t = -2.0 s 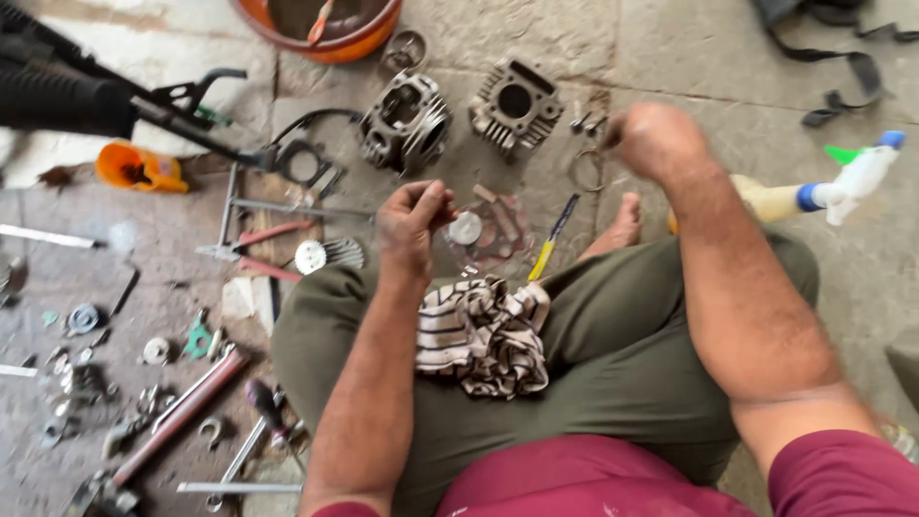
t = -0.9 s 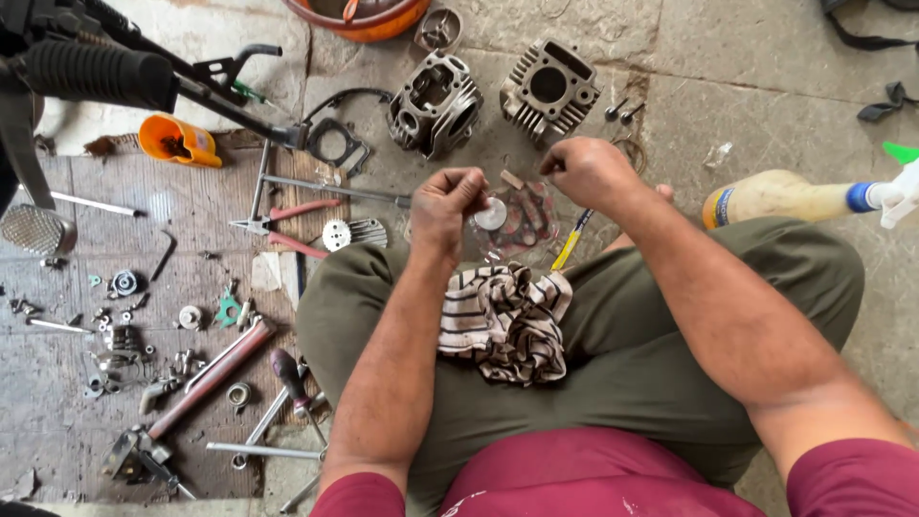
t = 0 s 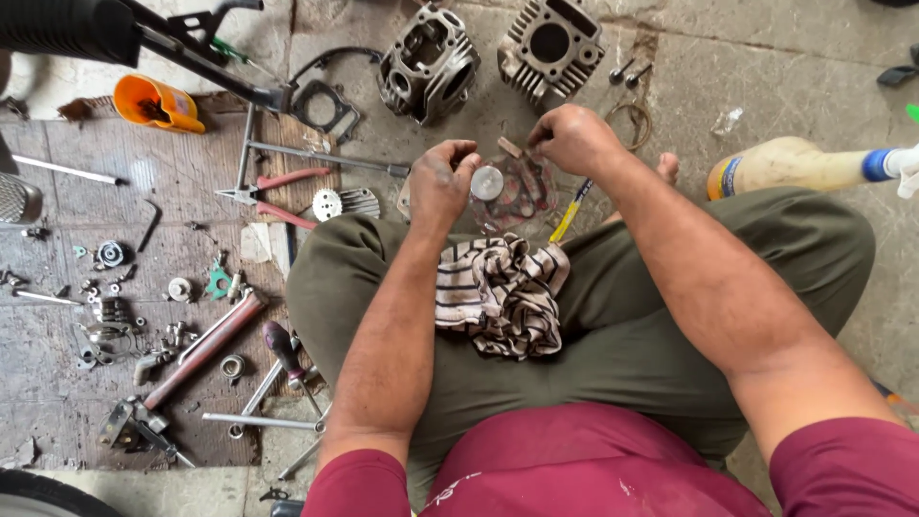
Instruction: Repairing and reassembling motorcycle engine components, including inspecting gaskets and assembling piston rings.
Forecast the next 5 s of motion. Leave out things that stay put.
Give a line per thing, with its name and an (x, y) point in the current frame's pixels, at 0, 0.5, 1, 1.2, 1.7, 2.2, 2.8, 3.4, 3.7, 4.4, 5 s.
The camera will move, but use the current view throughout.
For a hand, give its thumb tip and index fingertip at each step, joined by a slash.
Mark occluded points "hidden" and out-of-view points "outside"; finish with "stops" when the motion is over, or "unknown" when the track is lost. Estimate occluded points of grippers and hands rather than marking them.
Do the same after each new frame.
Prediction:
tan paper wrapper: (510, 148) (504, 154) (488, 143) (470, 138) (461, 109) (471, 130) (485, 137) (495, 129) (496, 130) (497, 127) (491, 116)
left hand: (476, 155)/(470, 143) (472, 159)/(470, 150) (488, 157)/(484, 131) (498, 165)/(486, 131) (492, 162)/(488, 146) (494, 162)/(487, 157) (468, 161)/(468, 155) (509, 155)/(506, 147) (502, 153)/(502, 153) (504, 153)/(500, 132) (502, 155)/(501, 146)
right hand: (536, 152)/(531, 144) (519, 159)/(524, 150) (509, 146)/(496, 140) (528, 154)/(509, 146) (537, 157)/(519, 150) (535, 159)/(518, 153) (531, 151)/(519, 145) (537, 146)/(525, 141) (530, 149)/(522, 143) (531, 139)/(519, 141) (528, 141)/(517, 141)

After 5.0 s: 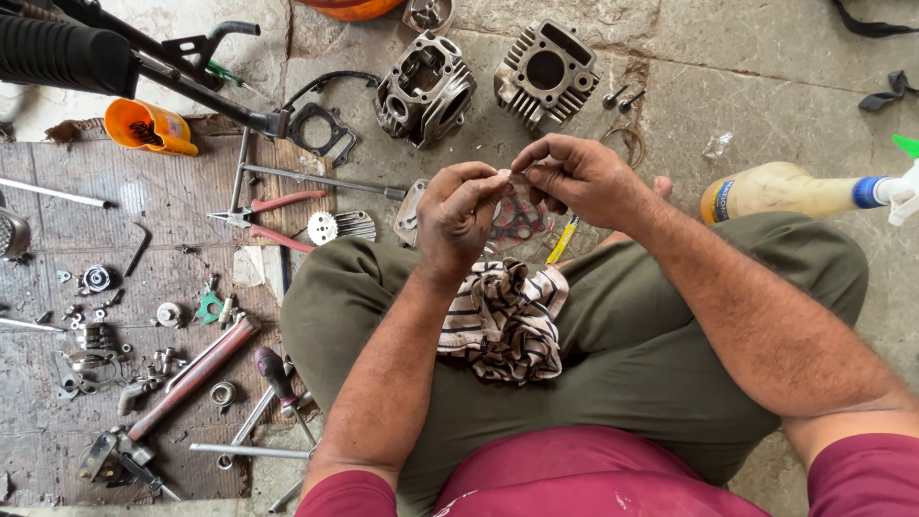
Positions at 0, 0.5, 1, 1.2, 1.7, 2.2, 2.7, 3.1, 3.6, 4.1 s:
left hand: (504, 187)/(504, 179) (505, 183)/(504, 181) (503, 180)/(504, 170) (500, 177)/(506, 173) (488, 175)/(496, 174) (459, 178)/(425, 130) (504, 181)/(506, 164) (500, 180)/(503, 164) (496, 181)/(508, 161) (505, 182)/(492, 160)

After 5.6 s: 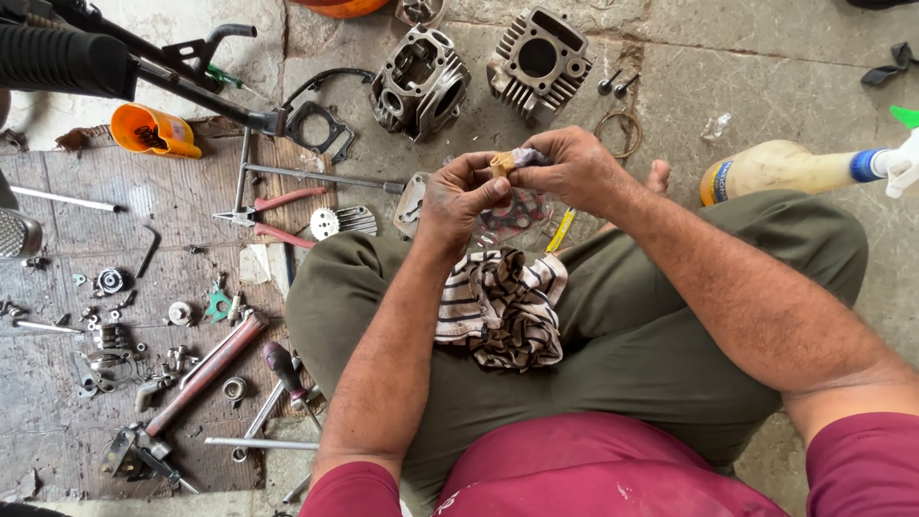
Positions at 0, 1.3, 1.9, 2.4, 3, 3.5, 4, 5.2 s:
silver piston: (486, 195) (486, 195) (486, 195) (486, 195) (486, 195) (486, 195) (488, 182) (469, 131)
tan paper wrapper: (514, 161) (516, 172) (781, 24) hidden hidden hidden hidden outside
steel piston pin: hidden (473, 138) hidden hidden (500, 130) (516, 149) (531, 126) (502, 146)
left hand: (504, 180)/(505, 159) (495, 167)/(492, 163) (441, 154)/(439, 142) (440, 152)/(435, 144) (497, 139)/(496, 111) (474, 166)/(477, 132) (486, 201)/(476, 162) (480, 154)/(455, 117)
right hand: (513, 176)/(514, 175) (535, 178)/(522, 186) (782, 42)/(794, 36) (597, 102)/(602, 60) (516, 150)/(498, 112) (525, 144)/(525, 137) (541, 119)/(537, 116) (512, 161)/(511, 141)

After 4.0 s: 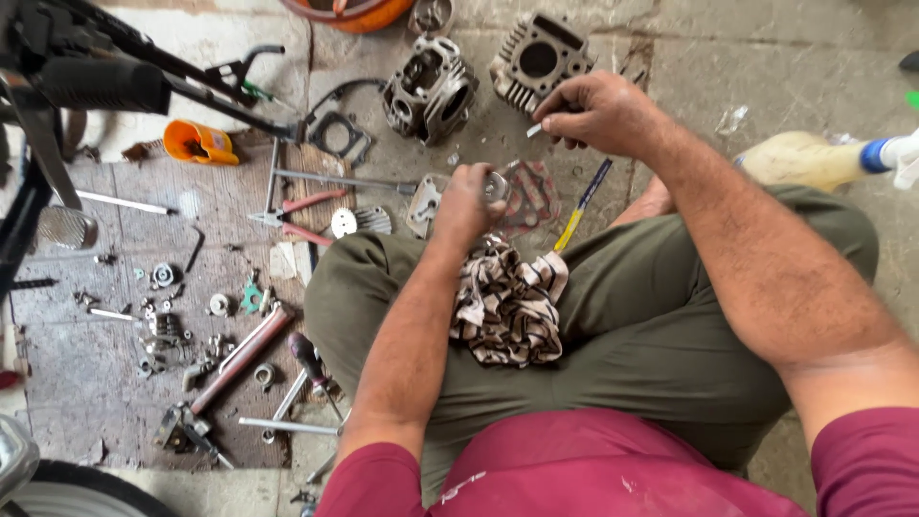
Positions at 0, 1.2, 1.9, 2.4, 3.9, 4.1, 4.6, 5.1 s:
silver piston: (494, 187) (461, 143) (477, 151) (477, 151) (466, 155) (460, 146) (480, 167) (472, 175)
steel piston pin: (536, 129) (501, 152) (512, 149) (515, 145) (493, 157) (499, 143) (501, 178) hidden
left hand: (500, 204)/(489, 166) (480, 161)/(458, 125) (503, 174)/(496, 154) (503, 176)/(492, 148) (487, 169)/(488, 161) (486, 163)/(481, 149) (489, 191)/(477, 175) (506, 191)/(492, 147)
right hand: (544, 122)/(542, 119) (512, 166)/(509, 146) (520, 154)/(520, 139) (522, 149)/(525, 139) (506, 157)/(506, 147) (510, 146)/(510, 144) (506, 198)/(499, 162) (476, 178)/(513, 183)

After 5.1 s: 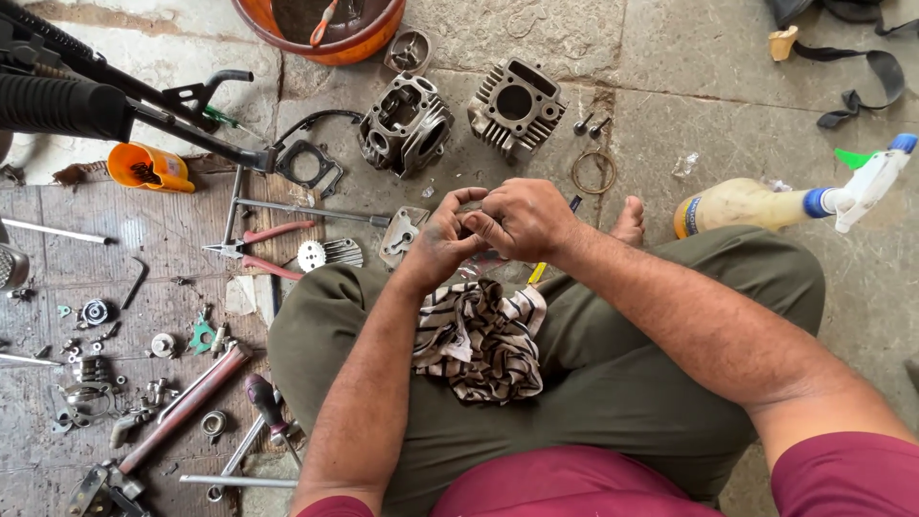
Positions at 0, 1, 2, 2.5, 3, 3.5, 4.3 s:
silver piston: (468, 218) (477, 211) (384, 180) (385, 177) (389, 177) (391, 173) (453, 171)
striped rag: (480, 340) (480, 340) (539, 114) (528, 136) (524, 98) (493, 97) (517, 354)
left hand: (494, 235)/(479, 192) (489, 224)/(482, 186) (363, 177)/(368, 151) (367, 177)/(370, 150) (372, 177)/(372, 151) (374, 175)/(375, 150) (464, 201)/(441, 141)
right hand: (467, 221)/(500, 227) (465, 228)/(494, 216) (580, 52)/(561, 64) (526, 181)/(535, 168) (535, 120)/(540, 84) (505, 117)/(508, 96) (515, 341)/(502, 306)

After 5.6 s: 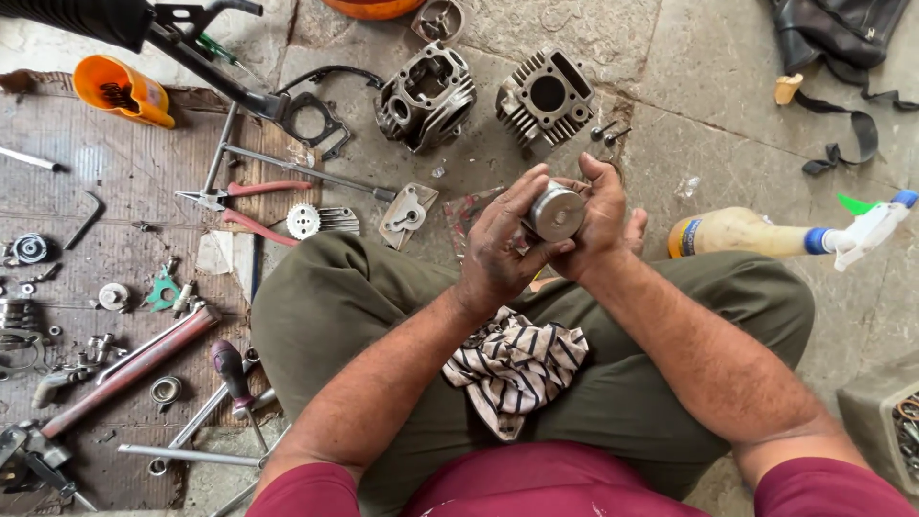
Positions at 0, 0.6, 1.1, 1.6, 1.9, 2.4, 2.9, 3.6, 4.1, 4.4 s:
silver piston: (554, 211) (544, 204) (494, 174) (461, 164) (476, 173) (485, 183) (502, 181) (495, 184) (496, 191) (507, 191)
small wire circlip: hidden hidden hidden hidden hidden (526, 184) (539, 192) (523, 195) (519, 209) (525, 199)
left hand: (574, 248)/(543, 177) (559, 238)/(531, 168) (502, 184)/(491, 144) (478, 187)/(450, 135) (495, 201)/(470, 147) (502, 213)/(491, 157) (517, 211)/(494, 141) (521, 208)/(484, 164) (518, 209)/(485, 158) (524, 206)/(507, 165)
right hand: (590, 159)/(545, 179) (594, 154)/(534, 173) (532, 167)/(525, 174) (531, 230)/(535, 227) (527, 224)/(529, 227) (531, 191)/(530, 187) (547, 186)/(544, 189) (544, 194)/(532, 191) (533, 211)/(527, 206) (535, 205)/(529, 196)

